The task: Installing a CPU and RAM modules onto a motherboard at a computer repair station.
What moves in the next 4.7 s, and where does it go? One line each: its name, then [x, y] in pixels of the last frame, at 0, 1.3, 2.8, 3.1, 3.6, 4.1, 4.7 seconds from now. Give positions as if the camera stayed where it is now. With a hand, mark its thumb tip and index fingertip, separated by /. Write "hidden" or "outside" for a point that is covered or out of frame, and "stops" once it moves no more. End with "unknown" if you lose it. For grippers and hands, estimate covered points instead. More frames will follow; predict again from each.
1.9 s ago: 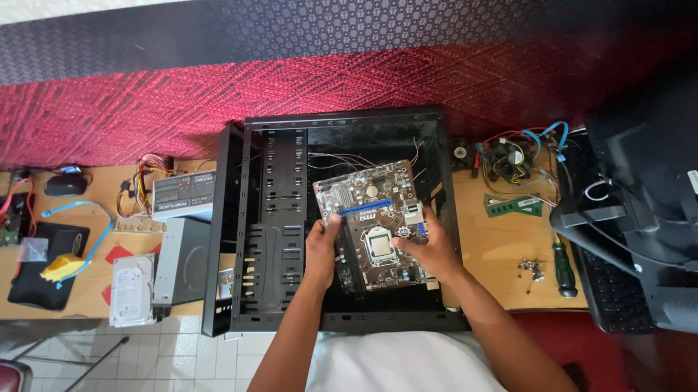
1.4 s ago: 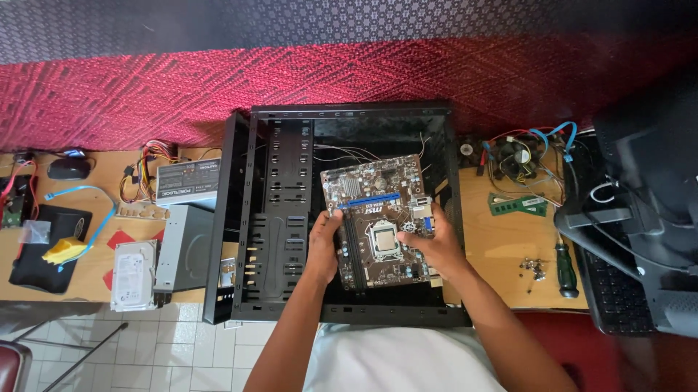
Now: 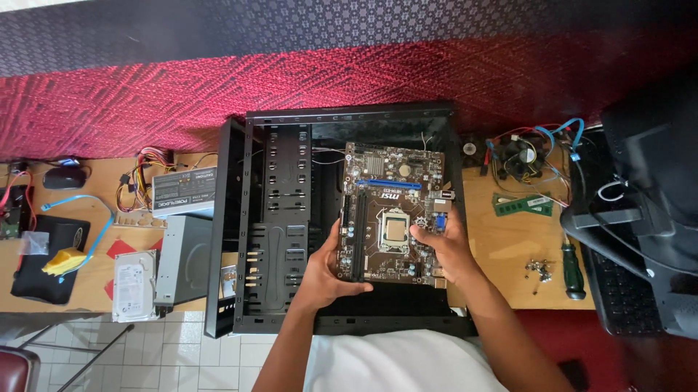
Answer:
brown MSI motherboard: [392, 216] [403, 240] [398, 251] stops
left hand: [382, 294]/[345, 218] [336, 239]/[329, 216] [324, 221]/[333, 208] [327, 225]/[328, 214] [324, 225]/[334, 222] [322, 225]/[327, 211] [320, 227]/[327, 212]
right hand: [411, 230]/[431, 202] [466, 231]/[459, 207] [415, 214]/[468, 188] [422, 210]/[466, 192] [420, 210]/[463, 193] [420, 210]/[461, 195] [422, 210]/[459, 198]

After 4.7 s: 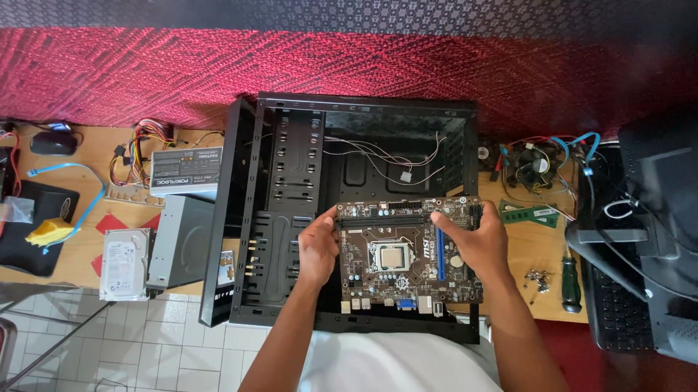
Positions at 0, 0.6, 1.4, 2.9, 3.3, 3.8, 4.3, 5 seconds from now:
brown MSI motherboard: [410, 254] [414, 248] [405, 245] [405, 239] [393, 215] [396, 221] [394, 227] [393, 236]
green RAM stick: [529, 213] [529, 213] [529, 213] hidden [528, 213] [526, 215] [502, 235] [467, 180]
left hand: [328, 222]/[336, 207] [371, 244]/[346, 193] [367, 245]/[352, 212] [367, 245]/[360, 226] [355, 232]/[344, 219] [358, 233]/[348, 220] [354, 237]/[346, 221] [348, 251]/[345, 221]
right hand: [439, 216]/[475, 206] [450, 207]/[499, 205] [432, 247]/[481, 208] [501, 224]/[512, 211] [523, 211]/[539, 229] [516, 213]/[521, 215] [497, 242]/[505, 232] [470, 209]/[460, 185]

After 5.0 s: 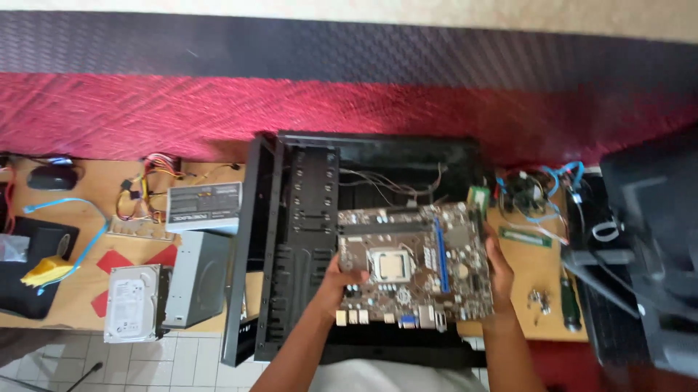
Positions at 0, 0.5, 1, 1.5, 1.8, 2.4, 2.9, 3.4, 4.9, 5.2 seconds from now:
brown MSI motherboard: [411, 265] [410, 262] [407, 257] [397, 256] [396, 253] [412, 262] [414, 267] stops
green RAM stick: [477, 210] [467, 208] [482, 219] [484, 216] [477, 211] [486, 198] [470, 205] [469, 210] [392, 224] [391, 227]
left hand: [367, 280]/[361, 251] [370, 269]/[368, 248] [367, 266]/[350, 243] [356, 269]/[334, 249] [365, 271]/[346, 245] [374, 284]/[357, 249] [378, 281]/[365, 248] [374, 264]/[363, 246] [374, 269]/[368, 246] [378, 268]/[373, 243]
right hand: [485, 239]/[473, 216] [469, 246]/[471, 220] [465, 247]/[480, 220] [464, 238]/[480, 214] [469, 235]/[475, 219] [490, 216]/[493, 203] [476, 242]/[473, 229] [468, 249]/[468, 231] [416, 222]/[404, 220] [408, 225]/[398, 224]

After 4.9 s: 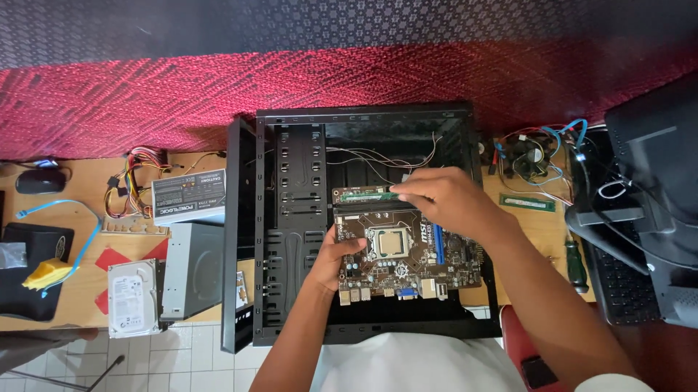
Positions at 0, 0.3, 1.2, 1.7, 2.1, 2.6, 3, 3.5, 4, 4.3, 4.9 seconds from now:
brown MSI motherboard: [407, 243] [406, 242] [406, 244] [404, 241] [405, 241] [405, 242] [411, 243] [411, 243] [421, 248] [418, 245] [416, 242]
green RAM stick: [374, 197] [373, 200] [373, 200] [370, 198] [372, 198] [371, 200] [381, 205] [385, 205] [396, 208] [393, 206] [389, 203]
left hand: [366, 246]/[360, 223] [370, 245]/[363, 219] [369, 243]/[362, 222] [367, 242]/[360, 219] [368, 242]/[360, 219] [369, 241]/[362, 220] [365, 248]/[360, 223] [368, 251]/[364, 221] [372, 247]/[363, 208] [375, 245]/[362, 206] [367, 244]/[349, 210]
right hand: [402, 194]/[390, 193] [395, 197]/[384, 197] [395, 192]/[383, 195] [391, 190]/[380, 193] [393, 189]/[382, 192] [395, 194]/[387, 193] [475, 184]/[484, 167] [451, 211]/[466, 178] [451, 209]/[469, 200] [441, 199]/[471, 191] [435, 194]/[466, 188]

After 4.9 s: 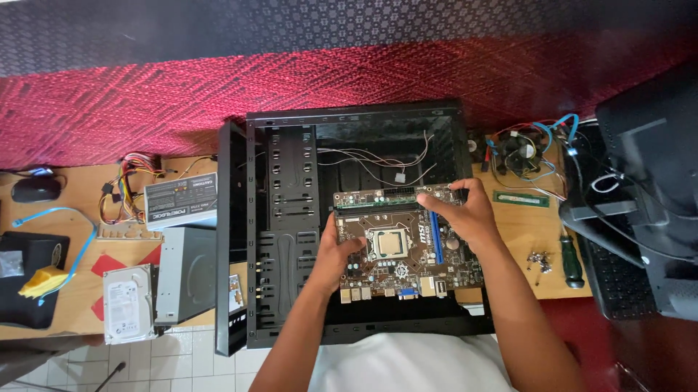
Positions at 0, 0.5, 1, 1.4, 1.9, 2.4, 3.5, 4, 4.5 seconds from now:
brown MSI motherboard: [407, 242] [401, 233] [397, 229] stops
green RAM stick: [378, 204] [379, 201] [379, 203] [379, 208] [380, 215] [380, 217] [381, 238] stops
left hand: [358, 244]/[340, 212] [347, 218]/[343, 205] [355, 225]/[345, 197] [342, 222]/[343, 203] [344, 227]/[343, 207] [349, 225]/[346, 206] [376, 250]/[359, 222] [379, 249]/[358, 220] [381, 247]/[356, 226]
right hand: [423, 193]/[454, 187] [434, 204]/[437, 186] [420, 207]/[445, 160] [421, 204]/[439, 171] [421, 214]/[436, 181] [421, 216]/[437, 185] [414, 238]/[441, 199] [413, 235]/[440, 198] [409, 238]/[442, 207]

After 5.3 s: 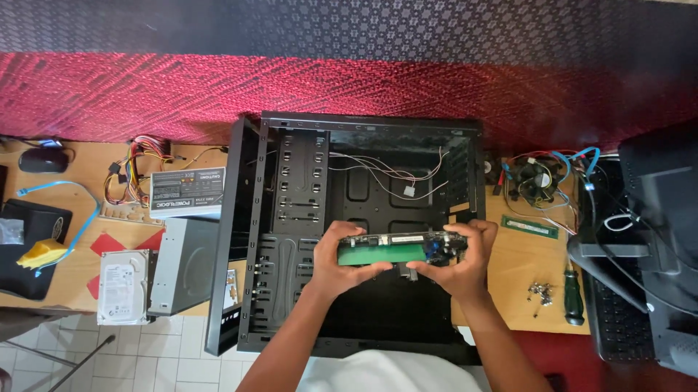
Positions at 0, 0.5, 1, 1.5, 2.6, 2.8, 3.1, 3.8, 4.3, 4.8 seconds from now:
left hand: [388, 266]/[357, 232] [382, 262]/[356, 235] [367, 271]/[354, 219] [350, 259]/[339, 226] [354, 257]/[344, 225] [357, 256]/[345, 220] [351, 256]/[342, 220] [356, 255]/[346, 218] [354, 255]/[345, 217] [352, 252]/[340, 218]
right hand: [408, 264]/[450, 232] [408, 263]/[451, 232] [420, 261]/[454, 232] [420, 256]/[458, 230] [417, 257]/[457, 231] [413, 259]/[456, 229] [416, 256]/[456, 229] [419, 258]/[457, 231] stops

